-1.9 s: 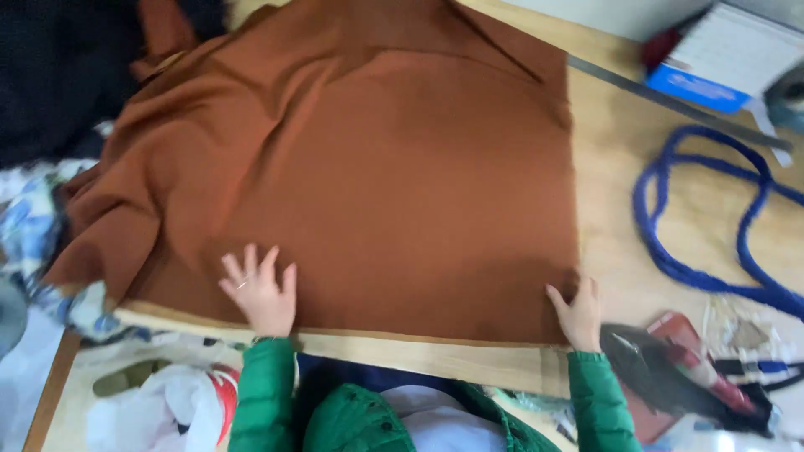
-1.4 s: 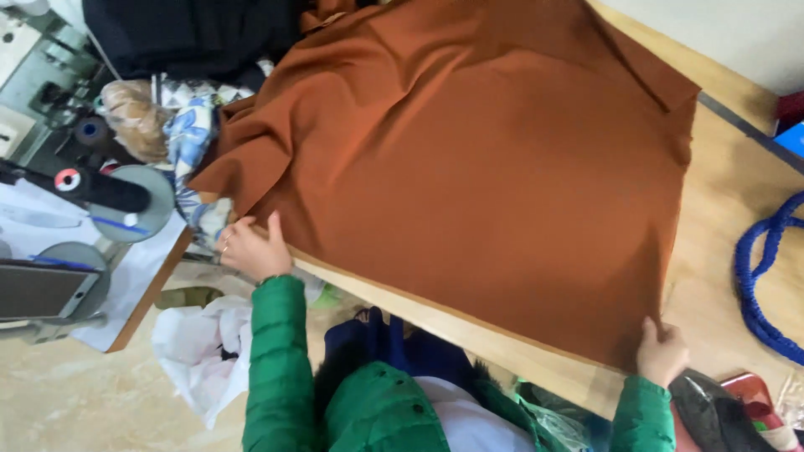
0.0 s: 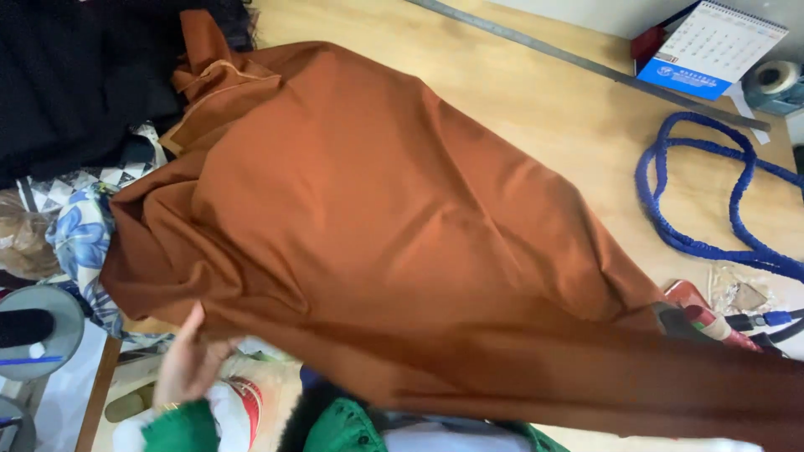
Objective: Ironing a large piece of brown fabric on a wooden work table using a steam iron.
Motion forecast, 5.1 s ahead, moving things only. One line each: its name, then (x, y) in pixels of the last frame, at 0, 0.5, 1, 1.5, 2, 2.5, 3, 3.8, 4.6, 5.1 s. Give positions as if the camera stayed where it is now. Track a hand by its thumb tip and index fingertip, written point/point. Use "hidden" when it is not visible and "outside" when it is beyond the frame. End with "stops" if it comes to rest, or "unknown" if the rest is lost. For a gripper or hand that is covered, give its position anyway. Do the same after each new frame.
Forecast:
large brown fabric: (377, 239) (374, 206) (371, 175) (369, 189) (371, 184) (371, 181) (370, 167) (374, 186) (372, 179) (371, 189)

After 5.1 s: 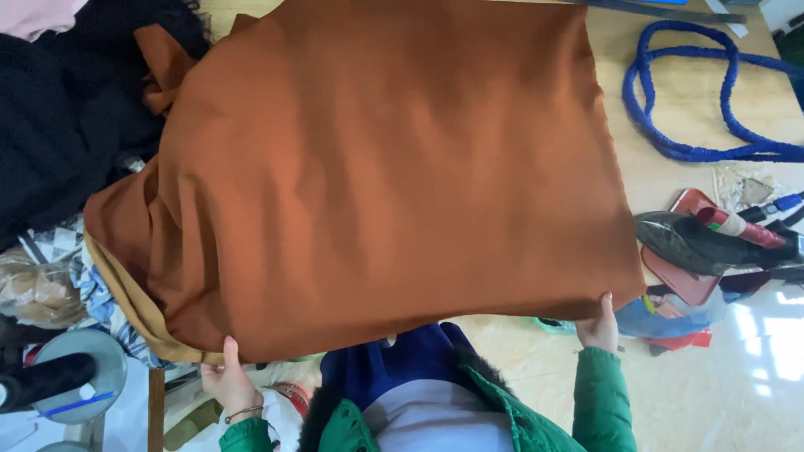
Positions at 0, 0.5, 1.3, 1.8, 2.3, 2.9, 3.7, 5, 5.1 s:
large brown fabric: (371, 176) (376, 197) (349, 197) stops
steam iron with blue hose: (712, 241) (712, 241) (712, 241) (706, 233) (689, 225) (543, 155) (588, 106) (596, 76) (595, 77)
left hand: (227, 340)/(219, 344) (221, 383)/(210, 394) (450, 265)/(430, 234) (473, 265)/(451, 233) (442, 259)/(426, 228) (406, 226)/(387, 198) (348, 143)/(319, 121) (469, 201)/(458, 169) (469, 201)/(457, 169)
right hand: (608, 291)/(603, 280) (594, 322)/(592, 320) (569, 250)/(588, 224) (690, 250)/(729, 203) (675, 211)/(697, 199) (537, 132)/(556, 131) (597, 66)/(618, 80) (612, 31)/(623, 49) (612, 32)/(624, 51)

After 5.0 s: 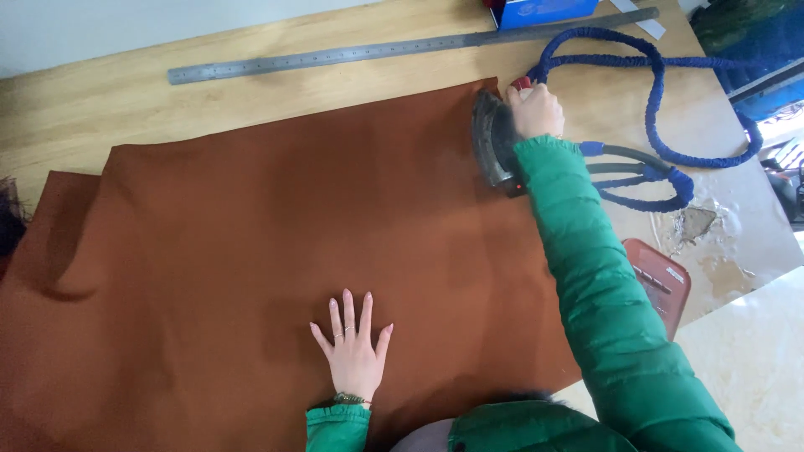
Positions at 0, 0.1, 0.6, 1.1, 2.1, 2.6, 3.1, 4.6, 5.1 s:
steam iron with blue hose: (505, 141) (504, 143) (511, 223) (488, 227) (483, 152) (499, 137) (505, 140) (464, 138) (466, 147)
right hand: (512, 87)/(530, 100) (512, 89)/(531, 102) (513, 180)/(537, 189) (481, 194)/(509, 193) (479, 98)/(510, 113) (505, 81)/(526, 98) (515, 87)/(529, 107) (445, 106)/(472, 101) (445, 114)/(472, 109)

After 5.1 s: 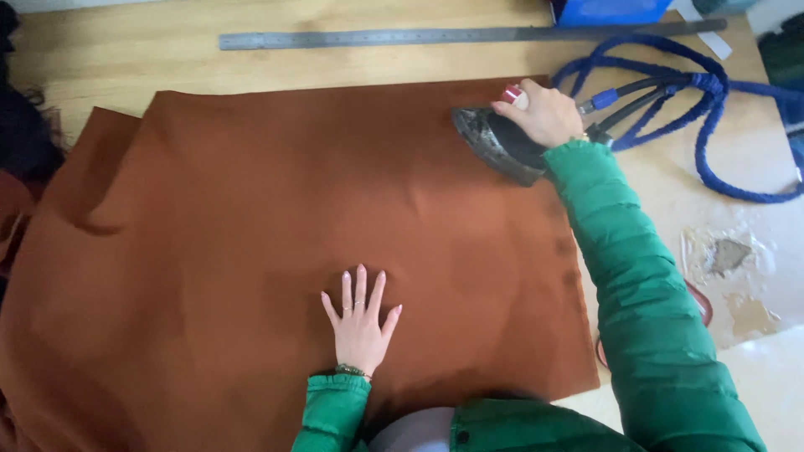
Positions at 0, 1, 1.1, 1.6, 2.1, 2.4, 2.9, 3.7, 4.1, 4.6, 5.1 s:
steam iron with blue hose: (507, 141) (547, 279) (549, 266) (549, 239) (543, 158) (541, 141) (544, 141) (550, 276) (541, 268) (447, 258) (396, 171)
left hand: (398, 307)/(381, 274) (401, 306)/(385, 272) (401, 307)/(385, 273) (401, 307)/(386, 275) (398, 308)/(383, 274) (398, 309)/(383, 275) (400, 309)/(384, 276) (400, 309)/(384, 275) (401, 308)/(385, 274) (383, 303)/(360, 273) (272, 297)/(237, 279)
right hand: (492, 104)/(520, 103) (558, 246)/(581, 252) (567, 230)/(589, 239) (564, 195)/(585, 206) (561, 101)/(577, 122) (563, 81)/(577, 104) (567, 82)/(580, 103) (560, 235)/(586, 244) (543, 233)/(571, 229) (421, 247)/(439, 217) (358, 150)/(386, 127)

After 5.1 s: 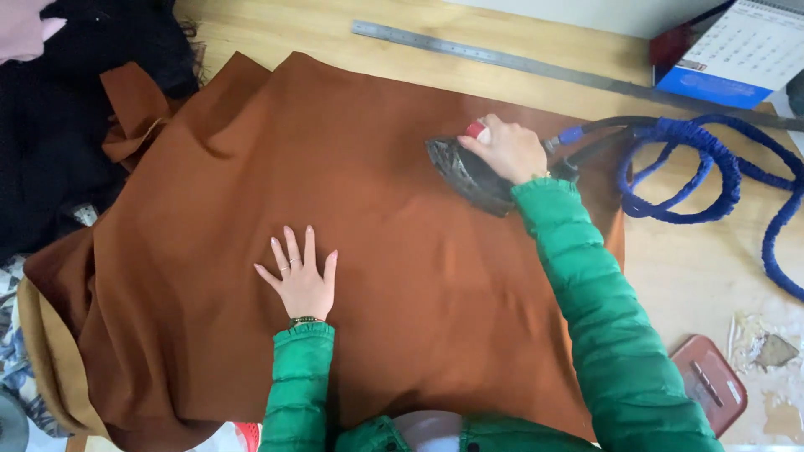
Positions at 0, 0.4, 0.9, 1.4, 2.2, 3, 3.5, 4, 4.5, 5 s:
steam iron with blue hose: (482, 171) (479, 167) (480, 154) (490, 132) (484, 210) (497, 355) (524, 271) (533, 269) (540, 264) (545, 326)
left hand: (336, 254)/(309, 229) (372, 273)/(348, 242) (471, 353)/(479, 314) (473, 353)/(480, 314) (470, 384)/(489, 366) (463, 439)/(469, 432) (486, 445)/(504, 432) (585, 424)/(594, 370) outside outside
right hand: (457, 141)/(484, 129) (455, 137)/(482, 123) (457, 123)/(486, 116) (466, 99)/(493, 93) (458, 189)/(477, 169) (467, 358)/(494, 338) (500, 262)/(522, 236) (507, 257)/(523, 236) (516, 256)/(532, 225) (519, 321)/(537, 291)

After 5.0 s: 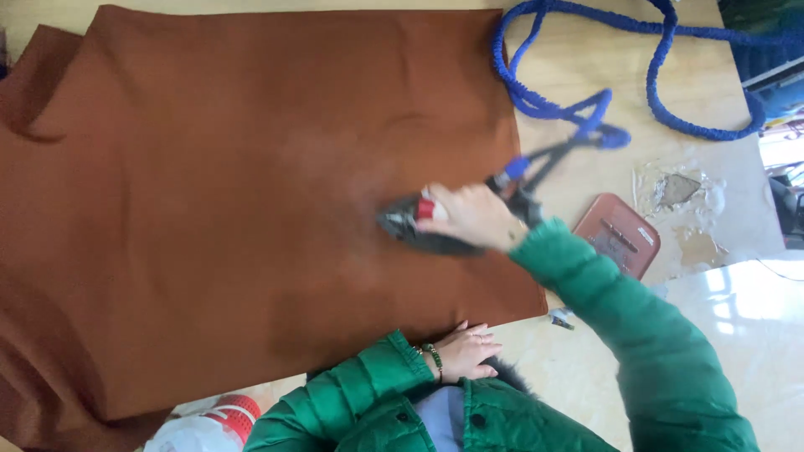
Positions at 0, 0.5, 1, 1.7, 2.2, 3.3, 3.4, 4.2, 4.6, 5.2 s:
steam iron with blue hose: (446, 222) (499, 243) (495, 182) (489, 202) (480, 254) (481, 119) (481, 120) (393, 239) (285, 205) (231, 136)
left hand: (496, 374)/(501, 348) (491, 376)/(493, 349) (493, 373)/(493, 346) (489, 374)/(491, 348) (484, 368)/(491, 348) (481, 349)/(486, 330) (481, 349)/(486, 330) (429, 342)/(437, 319) (349, 343)/(357, 315) (101, 151)/(77, 130)
right hand: (418, 225)/(431, 191) (477, 254)/(494, 224) (474, 176)/(500, 155) (470, 196)/(493, 170) (459, 258)/(484, 238) (473, 69)/(501, 83) (472, 73)/(501, 84) (372, 251)/(382, 205) (256, 200)/(273, 165) (190, 129)/(222, 96)

